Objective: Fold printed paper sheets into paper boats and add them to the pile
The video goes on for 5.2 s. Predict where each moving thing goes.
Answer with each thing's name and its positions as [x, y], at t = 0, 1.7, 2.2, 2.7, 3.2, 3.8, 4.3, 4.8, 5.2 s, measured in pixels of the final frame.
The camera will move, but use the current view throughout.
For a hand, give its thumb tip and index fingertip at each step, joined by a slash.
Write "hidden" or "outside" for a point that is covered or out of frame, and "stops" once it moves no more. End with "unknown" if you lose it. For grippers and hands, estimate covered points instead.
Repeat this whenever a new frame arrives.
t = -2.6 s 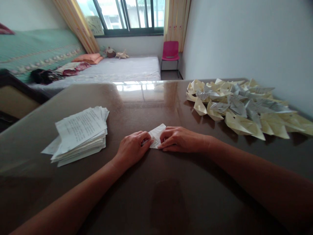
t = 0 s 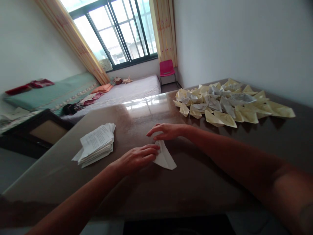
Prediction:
folded white printed paper sheet: [163, 155] [154, 133] [152, 133] [153, 133] [153, 133] [152, 135] [153, 135] stops
left hand: [151, 159]/[155, 161] [148, 139]/[150, 138] [150, 140]/[151, 137] [148, 139]/[150, 139] [149, 138]/[150, 136] [146, 138]/[149, 139] [146, 133]/[147, 134] [147, 134]/[151, 132] [150, 140]/[156, 136]
right hand: [155, 140]/[148, 136] [160, 140]/[155, 134] [156, 139]/[155, 135] [156, 137]/[156, 135] [153, 140]/[153, 133] [157, 135]/[157, 137] [160, 131]/[161, 131] [160, 131]/[160, 130] [159, 131]/[159, 130]

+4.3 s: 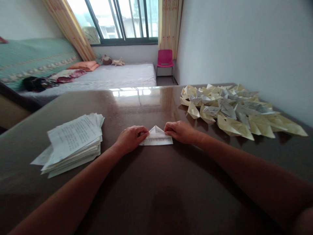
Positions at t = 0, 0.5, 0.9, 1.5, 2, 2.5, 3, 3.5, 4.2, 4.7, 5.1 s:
folded white printed paper sheet: [156, 137] [157, 137] [160, 137] [158, 136] [157, 137] [154, 137] [152, 135] [154, 126] [156, 133] stops
left hand: [148, 134]/[147, 135] [150, 136]/[155, 133] [153, 144]/[161, 139] [145, 142]/[152, 139] [139, 140]/[140, 141] [143, 139]/[143, 138] [153, 134]/[149, 132] [154, 132]/[150, 131] [151, 140]/[154, 138] [149, 136]/[148, 140] [147, 134]/[147, 135]
right hand: [166, 133]/[167, 133] [167, 134]/[166, 132] [167, 133]/[165, 132] [172, 147]/[171, 148] [167, 132]/[169, 132] [162, 136]/[162, 132] [159, 131]/[160, 124] [157, 136]/[158, 132] [163, 136]/[162, 135] [165, 131]/[164, 133] [168, 129]/[167, 129]

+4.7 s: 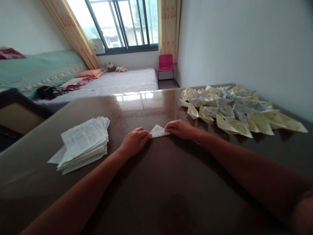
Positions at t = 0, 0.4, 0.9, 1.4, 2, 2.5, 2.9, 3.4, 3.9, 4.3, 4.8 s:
left hand: [151, 135]/[150, 139] [149, 134]/[149, 135] [151, 137]/[157, 131] [152, 141]/[158, 135] [154, 136]/[156, 129] [154, 142]/[157, 139] [156, 140]/[159, 136] [156, 140]/[160, 136] [157, 139]/[160, 135] [155, 135]/[157, 131] [150, 135]/[159, 127]
right hand: [166, 131]/[165, 133] [169, 129]/[168, 129] [169, 130]/[168, 129] [171, 138]/[170, 138] [167, 134]/[167, 134] [165, 129]/[165, 130] [163, 135]/[163, 136] [164, 135]/[165, 133] [167, 136]/[165, 138] [163, 132]/[164, 134] [163, 133]/[164, 131]

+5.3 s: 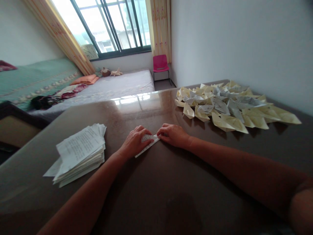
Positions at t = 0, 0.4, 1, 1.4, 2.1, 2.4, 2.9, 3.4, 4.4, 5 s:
folded white printed paper sheet: [148, 142] [149, 141] [153, 132] [152, 134] [157, 142] [158, 141] [160, 141] [159, 141] [158, 138] [150, 136]
left hand: [153, 140]/[151, 136] [153, 136]/[151, 137] [154, 137]/[153, 131] [154, 143]/[156, 143] [147, 145]/[152, 147] [157, 145]/[157, 141] [158, 142]/[162, 133] [158, 142]/[160, 136] [156, 145]/[159, 138] [150, 136]/[149, 142]
right hand: [160, 137]/[158, 137] [158, 138]/[156, 139] [160, 134]/[165, 141] [158, 138]/[164, 145] [164, 130]/[160, 127] [162, 132]/[161, 128] [161, 133]/[160, 127] [169, 133]/[162, 130] [167, 134]/[160, 132] [162, 131]/[162, 131]

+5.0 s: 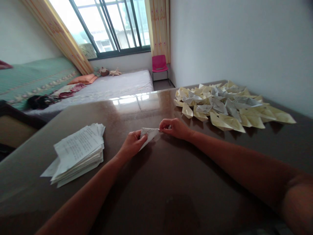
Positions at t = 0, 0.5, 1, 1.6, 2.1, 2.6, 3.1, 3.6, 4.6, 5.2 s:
folded white printed paper sheet: [149, 136] [151, 136] [150, 130] [149, 129] [150, 125] [148, 122] [144, 124] [145, 125] [149, 130] [150, 130]
left hand: [149, 135]/[148, 141] [148, 137]/[145, 144] [144, 133]/[145, 130] [139, 129]/[142, 132] [144, 126]/[143, 129] [140, 122]/[141, 125] [142, 127]/[144, 116] [143, 122]/[147, 120] [149, 129]/[152, 122] [145, 131]/[147, 119]
right hand: [161, 131]/[161, 131] [160, 136]/[157, 131] [159, 132]/[161, 133] [159, 132]/[161, 131] [157, 126]/[159, 130] [155, 123]/[159, 126] [149, 127]/[153, 133] [149, 126]/[151, 122] [150, 131]/[149, 128] [155, 128]/[155, 126]

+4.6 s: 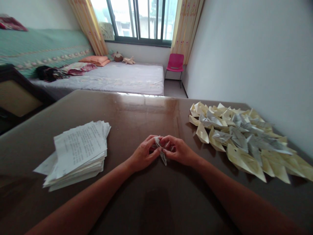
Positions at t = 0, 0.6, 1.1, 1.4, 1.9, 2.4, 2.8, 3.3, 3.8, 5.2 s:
left hand: [162, 149]/[166, 141] [155, 148]/[161, 135] [153, 147]/[156, 145] [154, 148]/[155, 149] [153, 153]/[162, 150] [156, 157]/[164, 151] [153, 154]/[159, 153] [162, 167]/[167, 147] [162, 168]/[166, 150] [156, 150]/[155, 152]
right hand: [161, 152]/[161, 146] [167, 148]/[168, 147] [170, 145]/[166, 144] [171, 148]/[166, 147] [169, 148]/[168, 148] [163, 156]/[157, 142] [164, 161]/[161, 140] [169, 154]/[161, 140] [163, 156]/[156, 142] [162, 161]/[158, 141]

